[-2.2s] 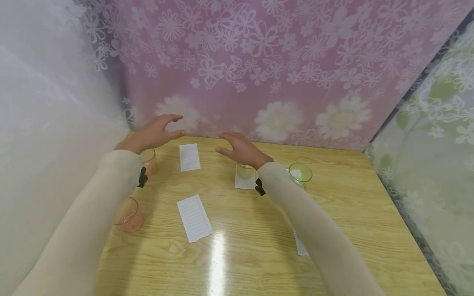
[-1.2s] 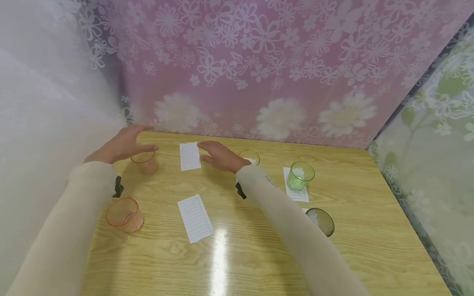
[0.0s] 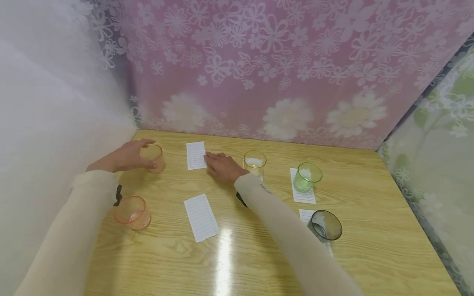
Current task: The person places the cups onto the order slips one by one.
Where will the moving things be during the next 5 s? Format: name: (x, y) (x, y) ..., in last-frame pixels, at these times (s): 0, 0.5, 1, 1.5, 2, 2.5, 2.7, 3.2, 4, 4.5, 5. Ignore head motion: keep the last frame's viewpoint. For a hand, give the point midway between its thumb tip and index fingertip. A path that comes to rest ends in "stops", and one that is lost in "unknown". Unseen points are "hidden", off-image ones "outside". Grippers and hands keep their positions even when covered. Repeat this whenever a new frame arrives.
pale pink glass cup: (153, 158) (153, 158) (153, 159) (152, 158) (158, 156) (165, 156) (167, 156) (174, 154) (184, 153) (193, 155) (199, 158)
white paper order slip: (196, 155) (196, 155) (196, 156) (196, 157) (197, 161) (198, 163) (198, 163) (198, 164) (199, 168) stops
left hand: (162, 153) (160, 153) (159, 155) (159, 154) (164, 152) (172, 151) (174, 151) (181, 150) (191, 150) (200, 151) (205, 154)
right hand: (210, 162) (208, 158) (208, 161) (208, 163) (209, 168) (209, 168) (210, 168) (210, 168) (211, 172) stops

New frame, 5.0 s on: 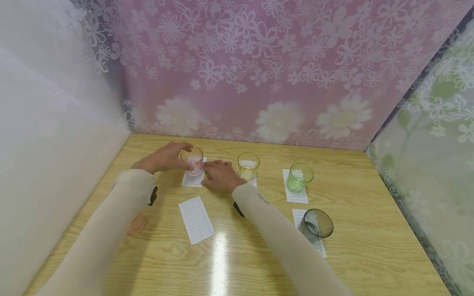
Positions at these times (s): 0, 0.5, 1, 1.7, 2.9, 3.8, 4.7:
red-rimmed pink glass cup: (138, 223) (138, 223) (138, 223) (138, 223) (138, 223) (134, 214) (137, 212)
left hand: (199, 157) (199, 158) (199, 156) (177, 146) (143, 188) (139, 211) (143, 207)
right hand: (206, 175) (207, 175) (209, 171) (215, 173) (209, 208) (208, 216) (207, 216)

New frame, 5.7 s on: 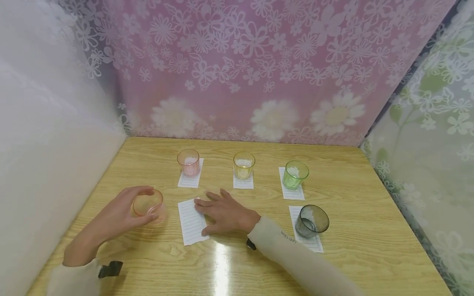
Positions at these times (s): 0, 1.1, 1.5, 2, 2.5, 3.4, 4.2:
red-rimmed pink glass cup: (150, 206) (166, 200) (172, 200) (180, 203) (184, 206) stops
left hand: (162, 201) (178, 196) (184, 197) (191, 200) (195, 204) (197, 205) (197, 194)
right hand: (204, 219) (202, 219) (201, 218) (199, 217) (198, 216) (198, 216) (211, 201)

